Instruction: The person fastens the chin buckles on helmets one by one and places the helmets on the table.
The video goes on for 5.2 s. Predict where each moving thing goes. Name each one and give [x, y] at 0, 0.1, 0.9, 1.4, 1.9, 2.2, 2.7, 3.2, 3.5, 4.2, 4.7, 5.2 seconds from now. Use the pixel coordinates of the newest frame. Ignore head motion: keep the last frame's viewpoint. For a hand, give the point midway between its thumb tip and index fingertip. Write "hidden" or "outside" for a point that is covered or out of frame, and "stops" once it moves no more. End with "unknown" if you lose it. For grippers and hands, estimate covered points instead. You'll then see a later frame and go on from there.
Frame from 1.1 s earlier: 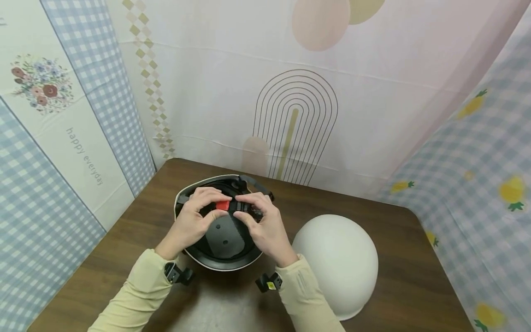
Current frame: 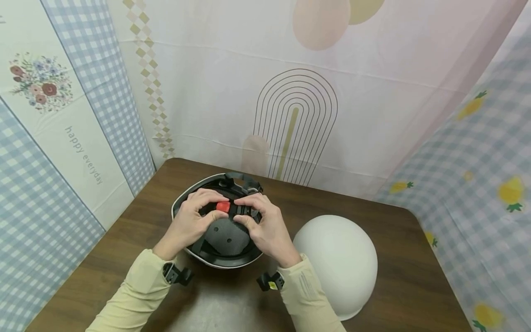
left hand: [229, 208] [230, 208] [233, 209] [237, 210] [230, 209] [217, 212] [193, 201] [180, 197] [189, 199] [192, 197] [189, 203] [191, 205]
right hand: [236, 210] [236, 210] [236, 208] [238, 209] [238, 210] [230, 219] [223, 226] [206, 242] [199, 243] [196, 244] [196, 239] [194, 237]

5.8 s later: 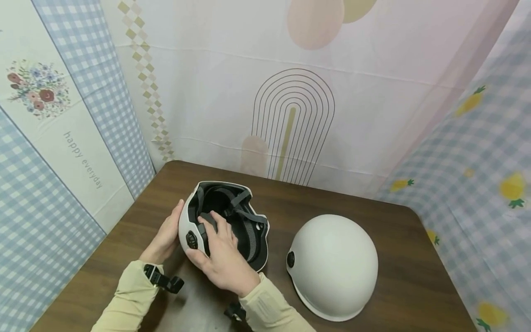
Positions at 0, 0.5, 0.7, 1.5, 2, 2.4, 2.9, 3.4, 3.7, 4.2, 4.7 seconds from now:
left hand: [193, 205] [195, 203] [196, 200] [194, 194] [195, 192] [195, 191] [199, 189] unknown
right hand: [195, 232] [197, 226] [200, 224] [206, 218] [213, 210] [219, 204] [230, 198] [233, 198] [234, 199] [243, 197] [250, 194]

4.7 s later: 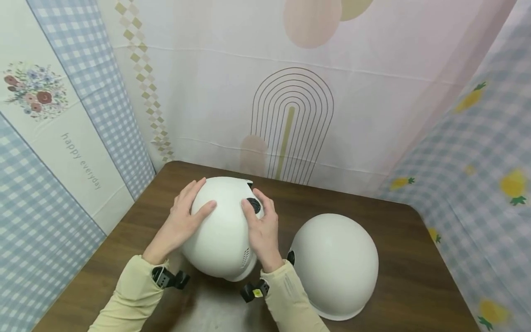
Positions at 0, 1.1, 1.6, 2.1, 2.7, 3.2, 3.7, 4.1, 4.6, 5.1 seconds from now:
left hand: [211, 190] [208, 193] [205, 195] [206, 198] [207, 199] [206, 202] [207, 201] [207, 202] stops
right hand: [249, 194] [229, 201] [230, 201] [236, 198] [232, 199] [233, 199] [235, 200] [236, 204] [239, 209] [238, 209]

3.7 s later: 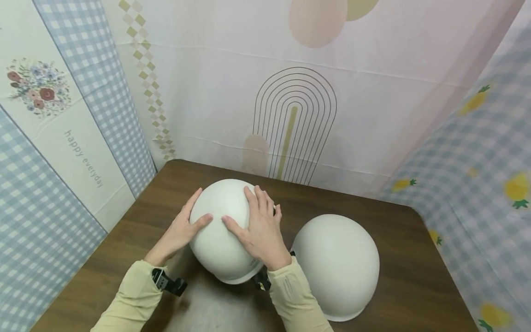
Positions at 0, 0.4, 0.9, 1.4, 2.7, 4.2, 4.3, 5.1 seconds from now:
white helmet: [231, 231] [231, 233] [228, 236] [228, 237] stops
left hand: [208, 202] [209, 202] [210, 204] [212, 204] [217, 208] [215, 201] [217, 197] [324, 233]
right hand: [237, 201] [238, 205] [241, 210] [240, 210] [246, 219] [344, 219] [361, 224] [388, 251]

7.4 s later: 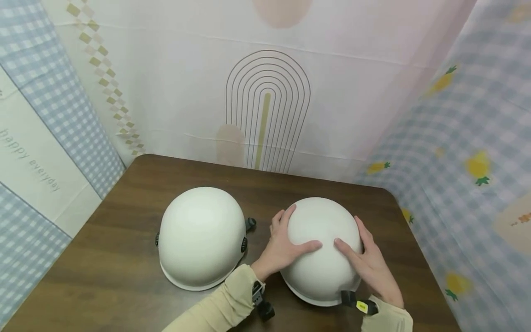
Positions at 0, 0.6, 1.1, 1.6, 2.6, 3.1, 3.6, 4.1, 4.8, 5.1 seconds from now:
left hand: [308, 221] [304, 221] [299, 220] [305, 223] [294, 221] [294, 220] [300, 220] [309, 217] [312, 212] unknown
right hand: [349, 226] [351, 225] [356, 228] stops

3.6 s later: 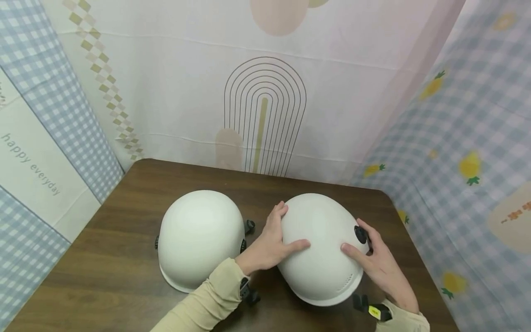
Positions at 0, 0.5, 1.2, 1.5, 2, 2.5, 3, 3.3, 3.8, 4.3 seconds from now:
left hand: [298, 220] [307, 218] [310, 212] unknown

